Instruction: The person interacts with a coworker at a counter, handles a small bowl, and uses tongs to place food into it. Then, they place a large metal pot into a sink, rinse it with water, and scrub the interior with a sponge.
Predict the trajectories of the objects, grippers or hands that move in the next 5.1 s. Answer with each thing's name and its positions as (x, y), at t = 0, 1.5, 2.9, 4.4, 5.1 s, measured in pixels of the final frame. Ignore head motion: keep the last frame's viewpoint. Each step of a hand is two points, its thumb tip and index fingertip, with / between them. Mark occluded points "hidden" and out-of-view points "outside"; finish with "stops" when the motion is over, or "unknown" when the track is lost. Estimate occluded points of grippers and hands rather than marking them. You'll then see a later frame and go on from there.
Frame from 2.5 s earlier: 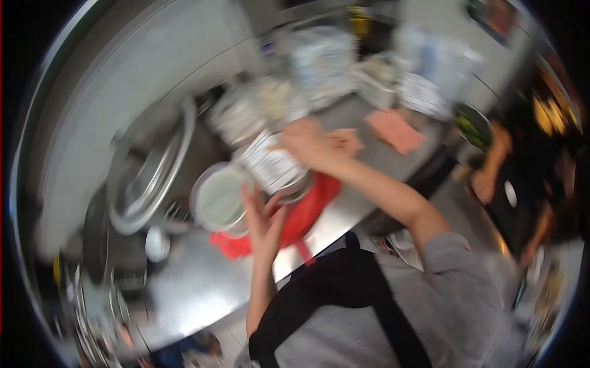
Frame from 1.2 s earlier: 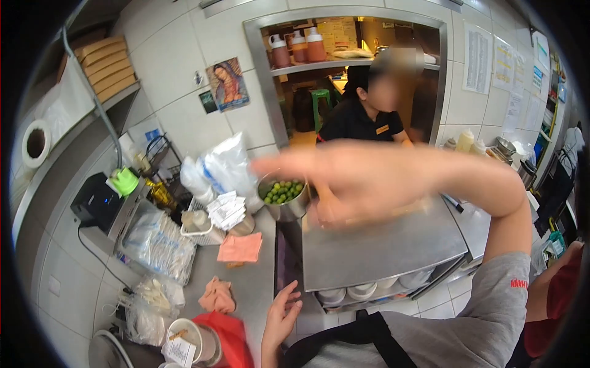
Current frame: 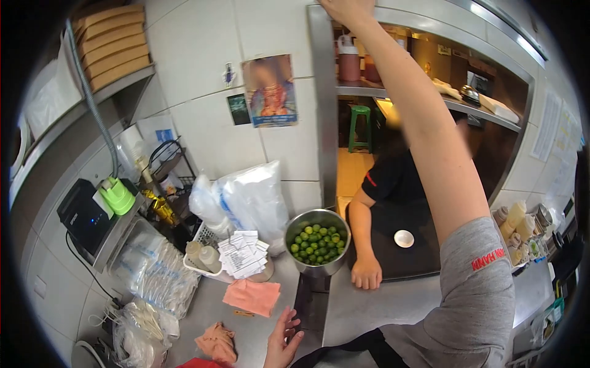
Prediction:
small white bowl: hidden hidden (495, 248) (414, 319) (414, 319)
left hand: (303, 334)/(287, 309) (303, 351)/(293, 327) (379, 340)/(384, 330) (329, 366)/(329, 351) outside
right hand: outside outside/(219, 365) (487, 253)/(489, 245) (347, 279)/(352, 242) (92, 266)/(86, 256)

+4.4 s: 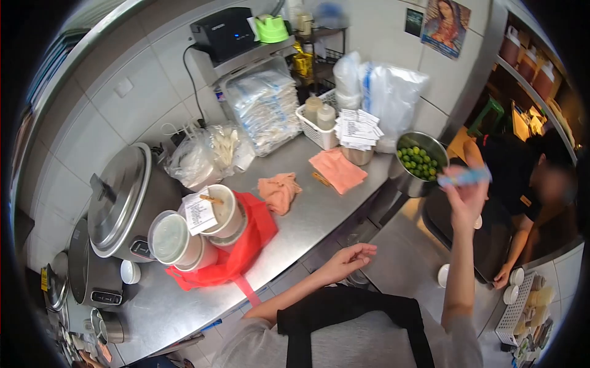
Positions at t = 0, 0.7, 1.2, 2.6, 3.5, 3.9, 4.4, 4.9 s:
small white bowl: (445, 275) (445, 275) (445, 275) (456, 292) (458, 301) stops
left hand: (367, 261)/(376, 249) (274, 234)/(280, 223) (330, 245)/(338, 236) (448, 306)/(467, 271) (497, 317)/(507, 304) unknown
right hand: (446, 184)/(466, 158) (214, 67)/(213, 57) (356, 176)/(359, 161) (490, 361)/(496, 357) (520, 333)/(510, 341) (454, 320)/(480, 303) (441, 301)/(467, 285) (452, 310)/(475, 295)

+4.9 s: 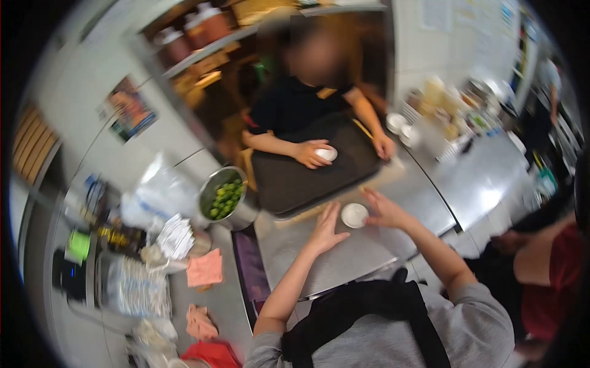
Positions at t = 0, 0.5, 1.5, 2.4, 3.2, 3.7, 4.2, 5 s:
small white bowl: (354, 215) (365, 213) (425, 183) (418, 182) (422, 179) (424, 136) (364, 173) (319, 258)
metal tongs: hidden hidden (474, 97) (482, 99) (483, 92) (457, 85) (397, 133) (209, 199)
pinch of yellow ginger strips: hidden hidden hidden hidden hidden (438, 91) (368, 171) (318, 263)
left hand: (346, 233)/(338, 204) (374, 224)/(357, 189) (442, 183)/(416, 154) (437, 181)/(407, 154) (440, 178)/(412, 152) (438, 142)/(413, 107) (381, 184)/(343, 146) (333, 271)/(298, 253)
right hand: (366, 222)/(363, 192) (469, 164)/(472, 156) (481, 102)/(482, 102) (488, 99)/(487, 100) (488, 93)/(489, 94) (469, 87)/(468, 81) (417, 136)/(410, 122) (248, 237)/(228, 211)

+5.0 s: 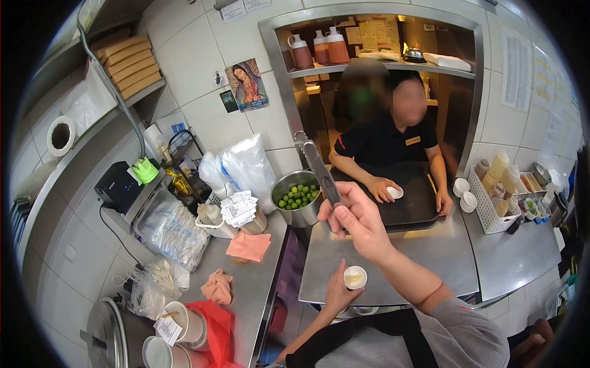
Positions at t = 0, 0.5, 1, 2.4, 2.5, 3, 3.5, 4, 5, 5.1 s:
small white bowl: (355, 277) (354, 274) (358, 301) outside outside outside outside (342, 316) (371, 267) (387, 265)
metal tongs: (319, 173) (342, 224) (358, 319) outside outside outside outside (367, 333) (520, 218) (549, 189)
pinch of yellow ginger strips: (354, 279) (353, 277) (358, 306) outside outside outside outside (337, 320) (373, 267) (388, 264)
left hand: (362, 291)/(342, 263) (362, 287)/(339, 261) (370, 313)/(342, 287) outside outside outside outside (352, 331)/(323, 302) (381, 278)/(360, 244) (398, 274)/(376, 242)
right hand: (336, 208)/(326, 188) (355, 265)/(347, 240) (365, 355)/(363, 334) outside outside outside outside (374, 345)/(382, 337) (518, 221)/(521, 212) (542, 204)/(546, 197)

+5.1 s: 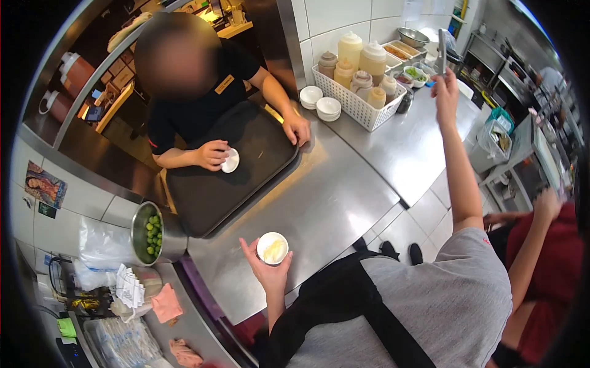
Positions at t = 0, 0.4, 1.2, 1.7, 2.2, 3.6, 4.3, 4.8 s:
small white bowl: (272, 248) (332, 209) (354, 135) (350, 128) stops
metal tongs: (442, 55) (412, 45) hidden hidden hidden hidden hidden hidden
translucent squeeze bottle of dark sauce: (119, 312) (119, 312) (119, 312) (119, 312) (117, 308) (380, 144) (392, 129) (392, 129)
pinch of yellow ginger strips: (272, 249) (336, 205) (354, 136) hidden hidden (346, 133) hidden hidden
left hand: (290, 253)/(241, 240) (349, 211)/(308, 189) (366, 144)/(342, 119) (140, 315)/(128, 322) (118, 306)/(109, 307) (230, 295)/(212, 281) (219, 308)/(203, 296) (218, 310)/(202, 298)
right hand: (438, 76)/(439, 65) (422, 54)/(422, 51) (410, 58)/(406, 54) (333, 135)/(328, 124) (234, 229)/(229, 214) (380, 158)/(385, 133) (377, 135)/(373, 125) (376, 129)/(374, 124)

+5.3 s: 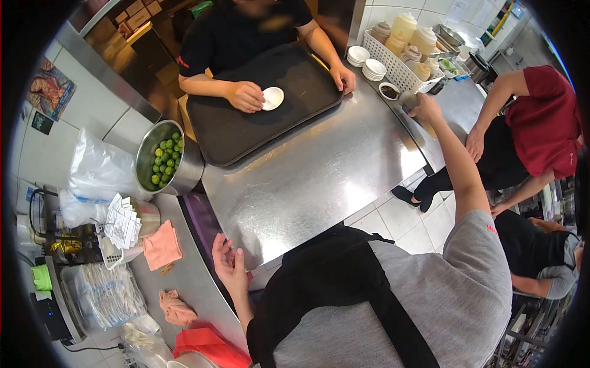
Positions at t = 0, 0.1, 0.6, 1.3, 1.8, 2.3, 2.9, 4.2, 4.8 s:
translucent squeeze bottle of dark sauce: (419, 112) (416, 117) (415, 114) (413, 112) (250, 205) (83, 273) (106, 255) (104, 250) (104, 250)
left hand: (240, 251)/(220, 235) (241, 250)/(221, 234) (250, 248)/(230, 230) (249, 255)/(230, 238) (268, 225)/(210, 200) (78, 268)/(71, 297) (115, 270)/(105, 276) (235, 363)/(218, 363) outside
right hand: (413, 113)/(418, 101) (409, 114)/(415, 101) (410, 118)/(416, 104) (408, 111)/(416, 99) (254, 232)/(242, 187) (269, 247)/(250, 228) (260, 249)/(241, 240) (214, 351)/(193, 349) (289, 339)/(276, 332)

